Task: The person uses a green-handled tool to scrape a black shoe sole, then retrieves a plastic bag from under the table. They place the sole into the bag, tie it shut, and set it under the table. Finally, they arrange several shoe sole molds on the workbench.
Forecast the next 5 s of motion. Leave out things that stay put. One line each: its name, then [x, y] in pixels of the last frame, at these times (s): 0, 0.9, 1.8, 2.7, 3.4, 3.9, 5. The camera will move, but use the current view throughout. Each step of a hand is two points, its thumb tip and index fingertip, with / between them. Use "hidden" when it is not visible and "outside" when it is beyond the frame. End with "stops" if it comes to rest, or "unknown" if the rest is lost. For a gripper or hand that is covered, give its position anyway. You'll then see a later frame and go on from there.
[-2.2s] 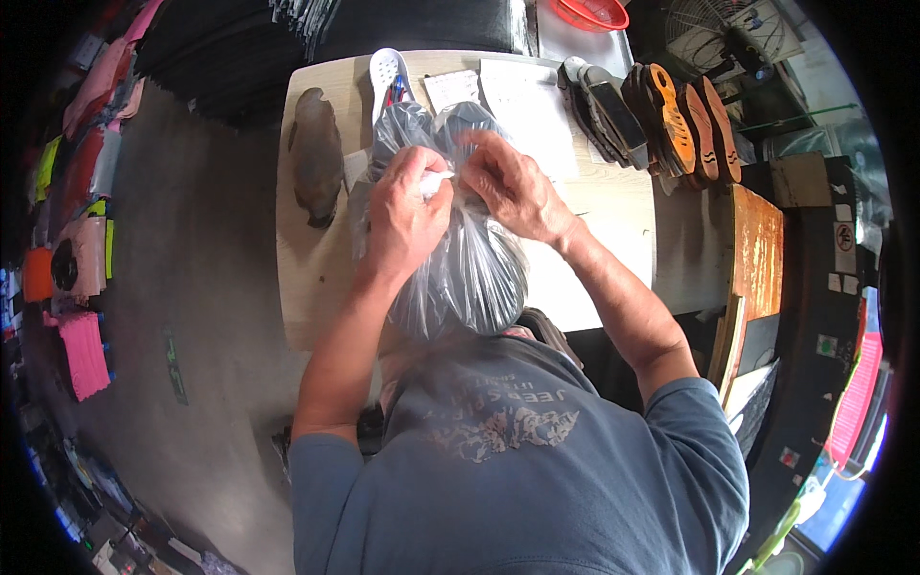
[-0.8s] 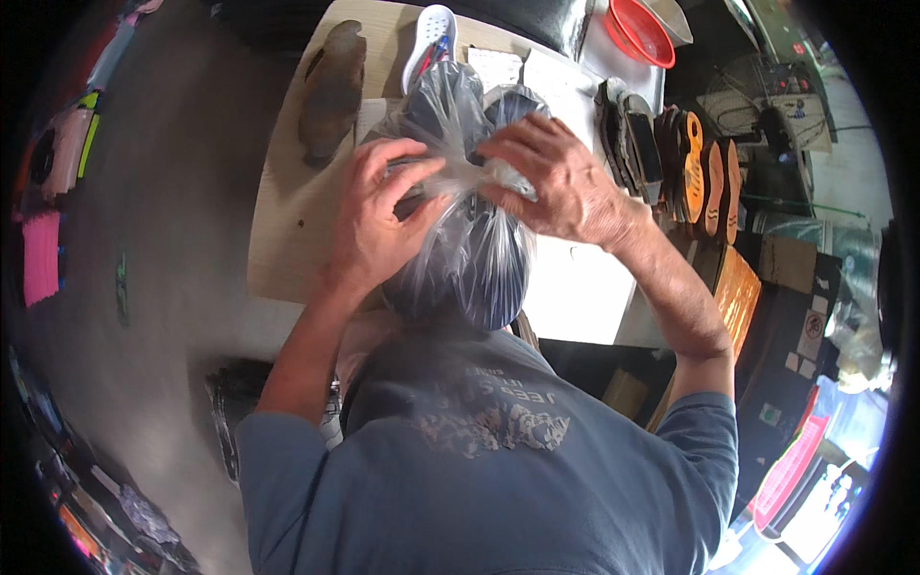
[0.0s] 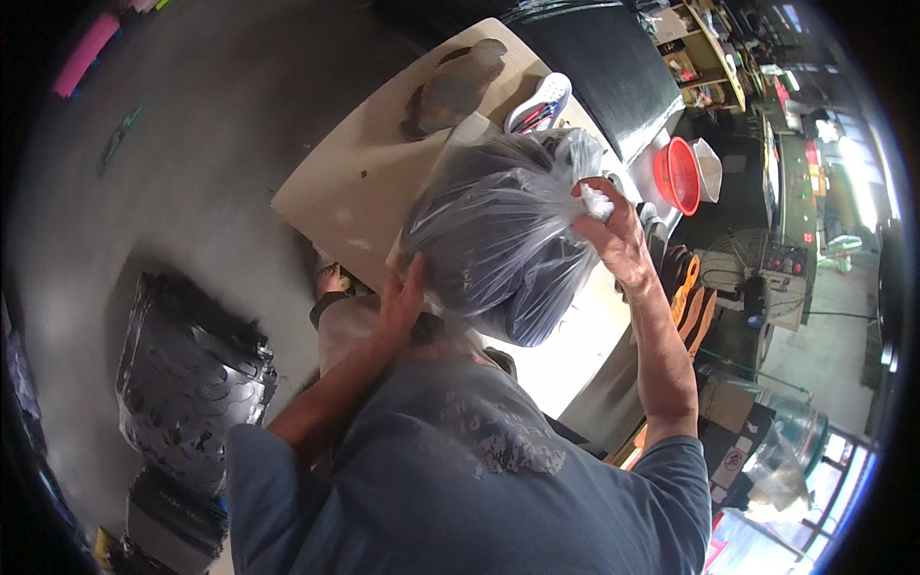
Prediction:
clear plastic bag of black soles: [503, 234] [489, 271] [171, 161] [283, 33] [357, 100] [366, 116] [364, 108]
left hand: [421, 258]/[412, 250] [409, 293]/[419, 270] [209, 297]/[176, 239] [250, 126]/[253, 124] [227, 124]/[228, 132] [231, 120]/[230, 130] [241, 121]/[236, 129]
right hand: [578, 223]/[575, 192] [574, 299]/[585, 286] [100, 176]/[93, 156] [270, 58]/[275, 46] [357, 121]/[364, 119] [357, 138]/[366, 133] [361, 129]/[371, 126]

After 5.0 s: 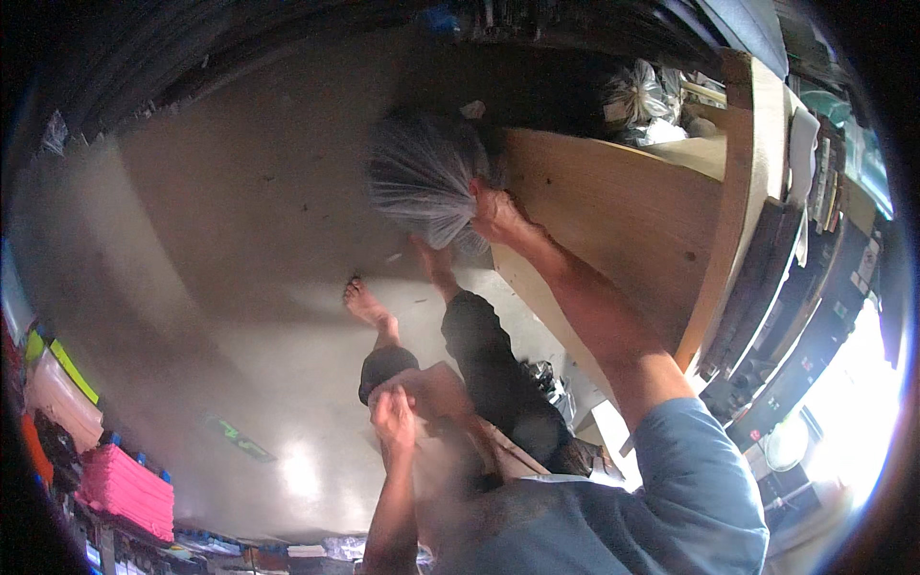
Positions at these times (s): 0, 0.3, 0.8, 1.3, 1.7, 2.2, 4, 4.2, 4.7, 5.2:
clear plastic bag of black soles: [428, 178] [423, 191] [446, 194] [434, 183] [438, 184] [435, 186] [468, 212] [468, 212] [468, 212] hidden
left hand: [396, 386]/[399, 387] [397, 247]/[376, 238] [406, 208]/[395, 200] [403, 195]/[390, 189] [406, 209]/[389, 191] [401, 202]/[393, 184] [430, 367]/[427, 346] [408, 384]/[399, 367] [397, 414]/[385, 402] [581, 436]/[576, 420]
right hand: [475, 213]/[470, 189] [488, 243]/[481, 220] [470, 272]/[464, 252] [465, 228]/[471, 207] [441, 211]/[458, 214] [434, 249]/[436, 240] [485, 330]/[479, 321] [515, 414]/[510, 406] [531, 460]/[525, 448] [549, 472]/[544, 454]

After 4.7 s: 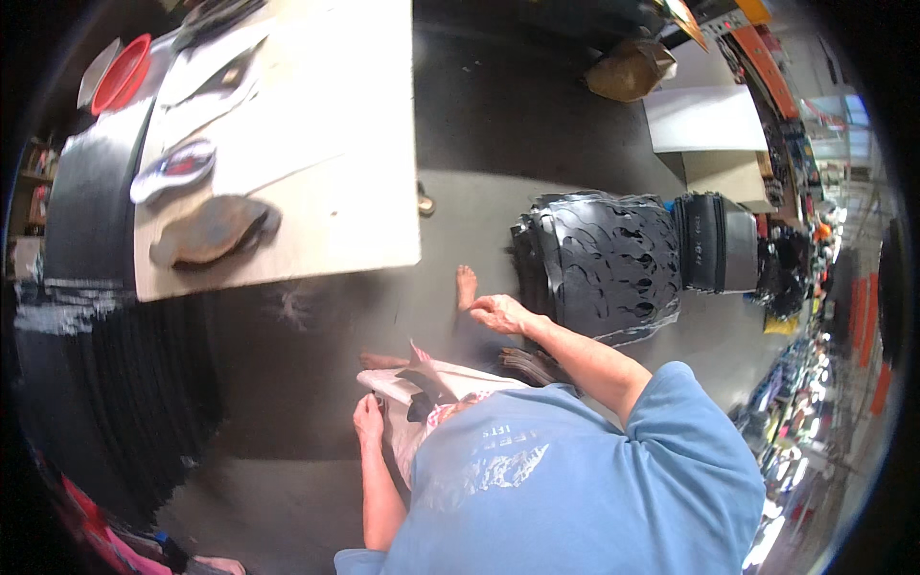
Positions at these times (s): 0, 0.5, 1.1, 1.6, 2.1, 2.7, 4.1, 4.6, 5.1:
left hand: [371, 396]/[375, 395] [477, 257]/[469, 252] [483, 133]/[481, 142] [529, 20]/[527, 24] outside outside outside outside outside
right hand: [475, 317]/[476, 312] [541, 290]/[524, 285] [565, 196]/[563, 207] [596, 78]/[594, 82] outside outside outside outside outside

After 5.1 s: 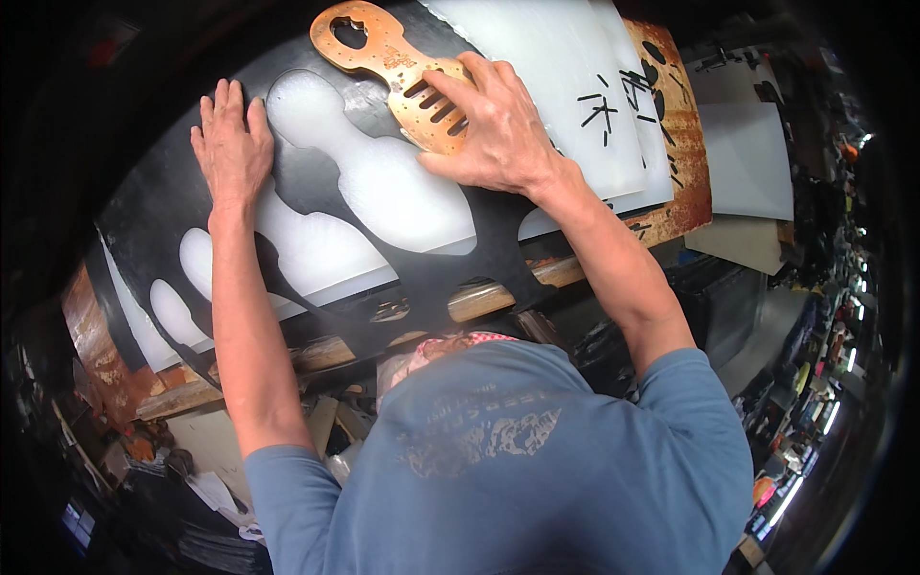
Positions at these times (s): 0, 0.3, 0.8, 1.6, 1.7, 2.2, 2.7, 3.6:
orange sole-shaped cutting mold: [401, 72] [408, 75] [470, 117] [447, 96] [436, 109] [518, 111] [506, 117] [502, 116]
bunch of small black rubber scraps: [615, 103] [615, 103] [615, 103] [615, 103] [615, 103] [615, 103] [648, 74] [664, 75]
right hand: [435, 149]/[431, 79] [431, 149]/[433, 74] [538, 99]/[456, 79] [427, 105]/[399, 40] [415, 113]/[393, 50] [506, 108]/[506, 47] [639, 73]/[638, 61] [523, 189]/[554, 115]

